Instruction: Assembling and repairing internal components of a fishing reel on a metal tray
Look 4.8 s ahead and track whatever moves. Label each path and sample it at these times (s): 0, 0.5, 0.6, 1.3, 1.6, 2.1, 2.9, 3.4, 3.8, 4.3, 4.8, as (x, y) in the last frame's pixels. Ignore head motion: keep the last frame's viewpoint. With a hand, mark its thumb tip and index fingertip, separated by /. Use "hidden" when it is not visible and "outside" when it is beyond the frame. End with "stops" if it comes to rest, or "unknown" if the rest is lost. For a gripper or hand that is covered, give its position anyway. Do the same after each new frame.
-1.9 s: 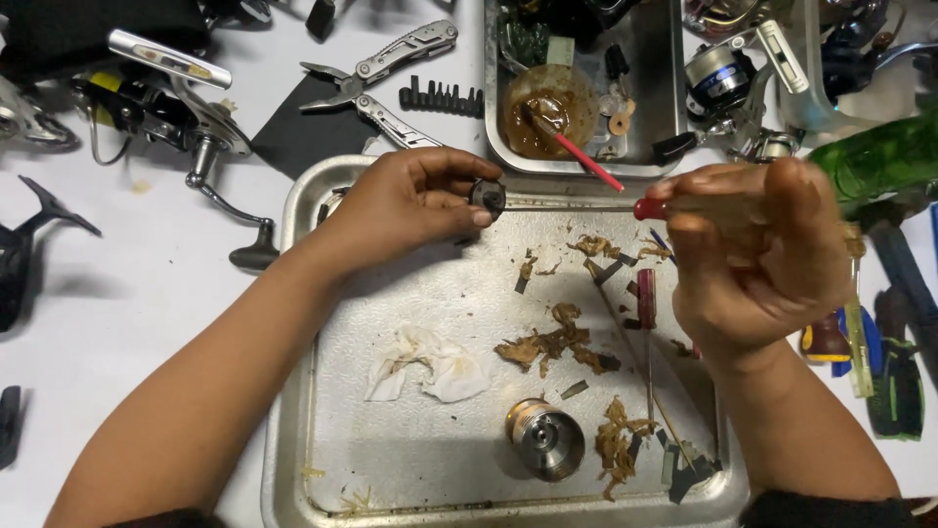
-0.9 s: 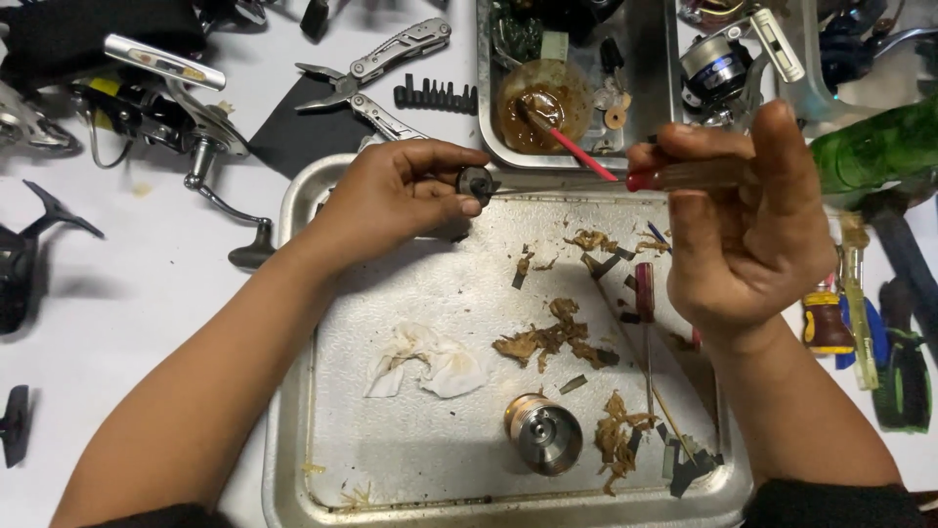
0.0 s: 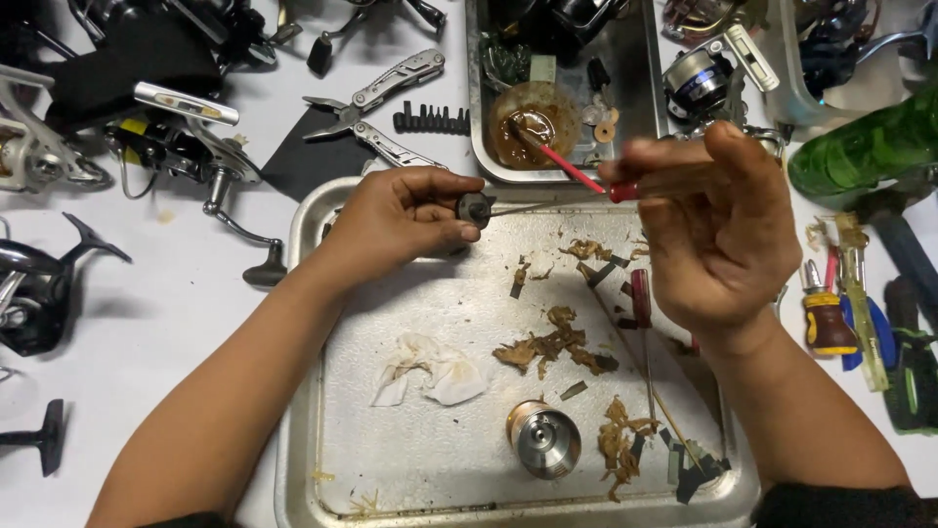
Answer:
small round black reel part: (475, 208) (477, 205) (476, 204) (476, 206) (477, 208) (474, 208) (472, 211) (474, 212) (469, 207) (471, 204) (465, 192)
clear-handled screwdriver with red collar: (623, 192) (641, 189) (644, 192) (663, 186) (658, 190) (656, 197) (663, 185) (664, 180) (658, 181) (661, 173) (680, 178)
left hand: (474, 240)/(480, 189) (474, 237)/(483, 183) (474, 237)/(484, 179) (474, 233)/(487, 194) (477, 239)/(489, 195) (476, 234)/(486, 196) (475, 243)/(492, 186) (477, 243)/(495, 193) (473, 240)/(487, 185) (476, 234)/(489, 183) (460, 205)/(488, 175)
right hand: (656, 197)/(719, 129) (652, 199)/(737, 123) (655, 201)/(748, 136) (692, 194)/(783, 149) (685, 192)/(776, 149) (681, 206)/(773, 166) (696, 191)/(787, 150) (716, 178)/(777, 149) (698, 181)/(769, 144) (706, 181)/(793, 112) (730, 183)/(833, 108)

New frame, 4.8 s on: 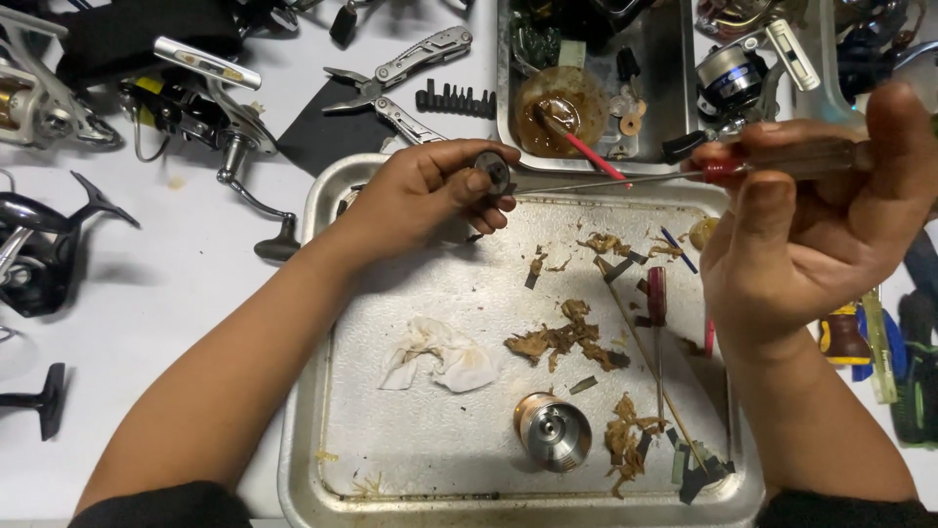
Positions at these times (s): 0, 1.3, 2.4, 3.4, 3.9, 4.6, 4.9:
small round black reel part: (491, 173) (494, 180) (494, 181) (500, 178) (506, 187) (505, 188) (510, 183)
clear-handled screwdriver with red collar: (720, 170) (714, 175) (700, 166) (803, 155) (736, 181) (721, 186) (769, 174)
left hand: (487, 186)/(514, 158) (489, 191)/(516, 164) (493, 198)/(513, 167) (495, 204)/(518, 155) (502, 213)/(527, 166) (512, 219)/(526, 169) (515, 216)/(535, 159)
right hand: (773, 178)/(895, 102) (775, 183)/(876, 112) (745, 167)/(825, 104) (864, 163)/(929, 128) (794, 190)/(902, 139) (761, 179)/(839, 171) (828, 165)/outside

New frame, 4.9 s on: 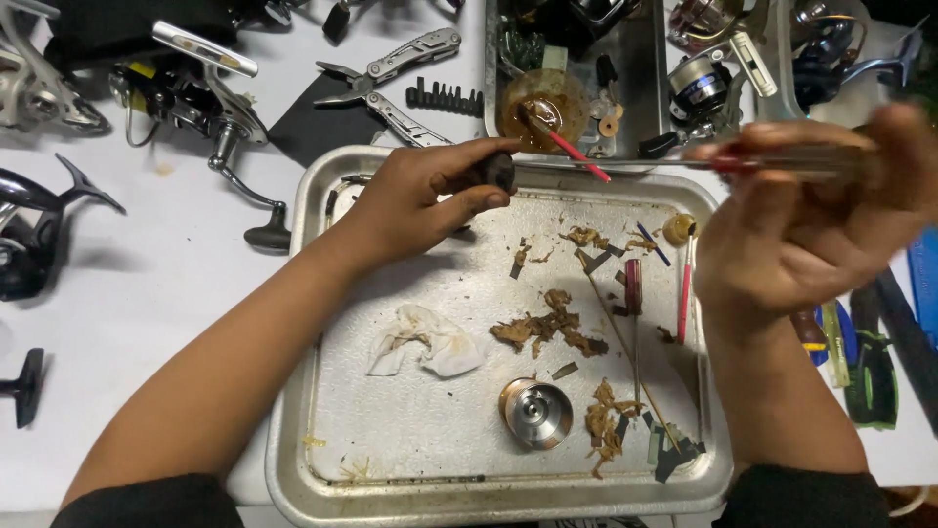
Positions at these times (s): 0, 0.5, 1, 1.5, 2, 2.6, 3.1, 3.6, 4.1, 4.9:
small round black reel part: (498, 172) (490, 189) (491, 210) (495, 218) (499, 208) (499, 203) (504, 216) (505, 219) (467, 248) (420, 272)
clear-handled screwdriver with red collar: (731, 163) hidden hidden hidden hidden hidden hidden hidden hidden (591, 339)
left hand: (503, 203)/(522, 150) (496, 234)/(504, 175) (494, 247)/(504, 191) (504, 250)/(511, 196) (506, 243)/(513, 186) (503, 222)/(511, 182) (503, 244)/(522, 193) (505, 253)/(522, 204) (377, 78)/(410, 115) (342, 62)/(368, 63)
right hand: (782, 156)/(895, 118) (587, 303)/(575, 266) (526, 230)/(520, 209) (510, 226)/(504, 218) (509, 222)/(504, 210) (510, 218)/(510, 209) (516, 226)/(518, 219) (519, 229)/(520, 218) (481, 261)/(485, 243) outside

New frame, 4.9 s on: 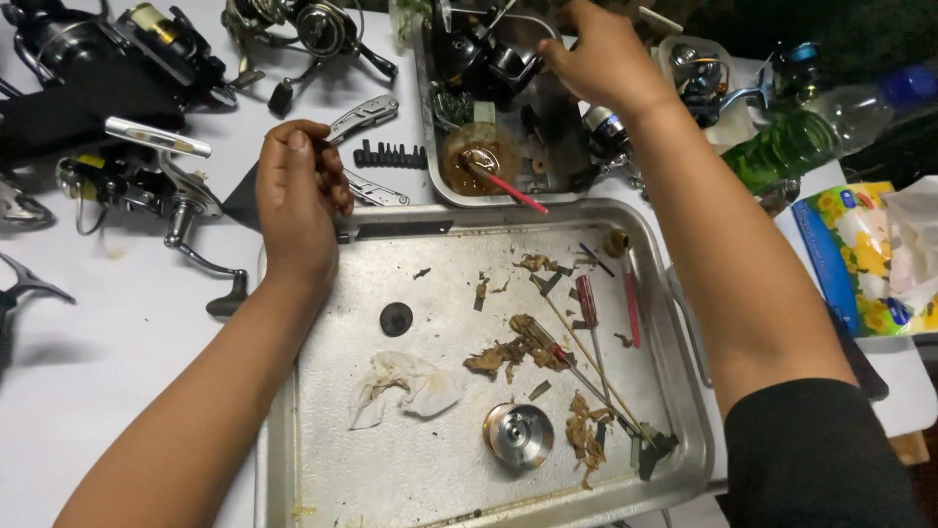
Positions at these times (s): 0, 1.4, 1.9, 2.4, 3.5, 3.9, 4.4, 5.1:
black reel rotor with gold bail wire: (501, 56) hidden hidden (544, 19) (501, 239) (468, 208) (431, 217) (428, 239)
crumpled stained white tissue: (405, 389) (405, 389) (405, 389) (405, 389) (405, 389) (405, 389) (463, 356) (418, 401)
left hand: (301, 137)/(325, 136) (317, 141)/(358, 132) (331, 142)/(363, 136) (345, 146)/(372, 139) (477, 190)/(479, 184) (412, 168)/(464, 156) (379, 187)/(445, 166) (388, 205)/(450, 176)

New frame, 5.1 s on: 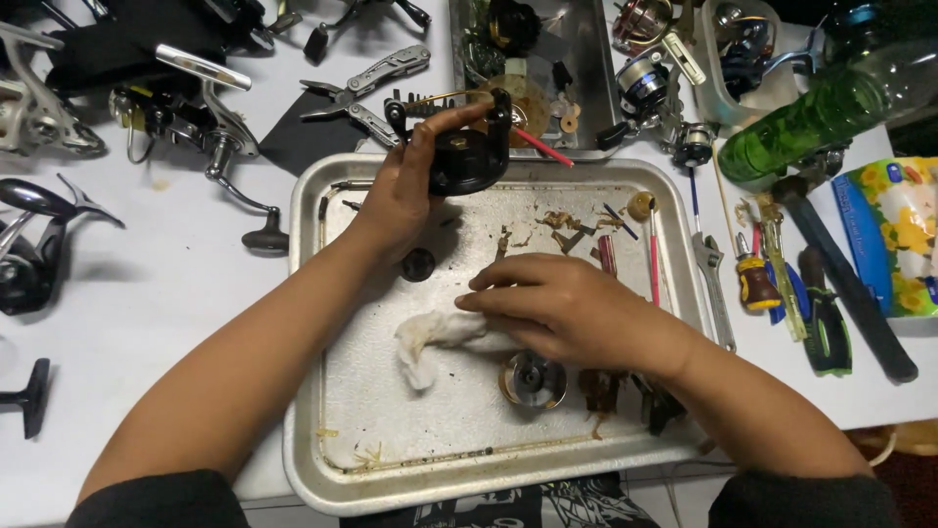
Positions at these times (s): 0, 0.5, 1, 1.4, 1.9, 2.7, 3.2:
black reel rotor with gold bail wire: (463, 153) (473, 164) (471, 162) (468, 156) (473, 161) (489, 150) (485, 153)
brown greasy tissue scrap: (510, 308) (510, 308) (510, 308) (510, 308) (510, 308) (496, 316) (509, 226)
left hand: (423, 128)/(484, 110) (443, 153)/(495, 124) (439, 151)/(488, 125) (434, 144)/(482, 117) (462, 178)/(488, 118) (438, 135)/(514, 117) (432, 138)/(517, 120)
right hand: (493, 318)/(464, 300) (567, 227)/(555, 211) (608, 199)/(613, 213) (641, 246)/(631, 213) (705, 237)/(685, 200) (502, 320)/(509, 306) (535, 237)/(531, 224)

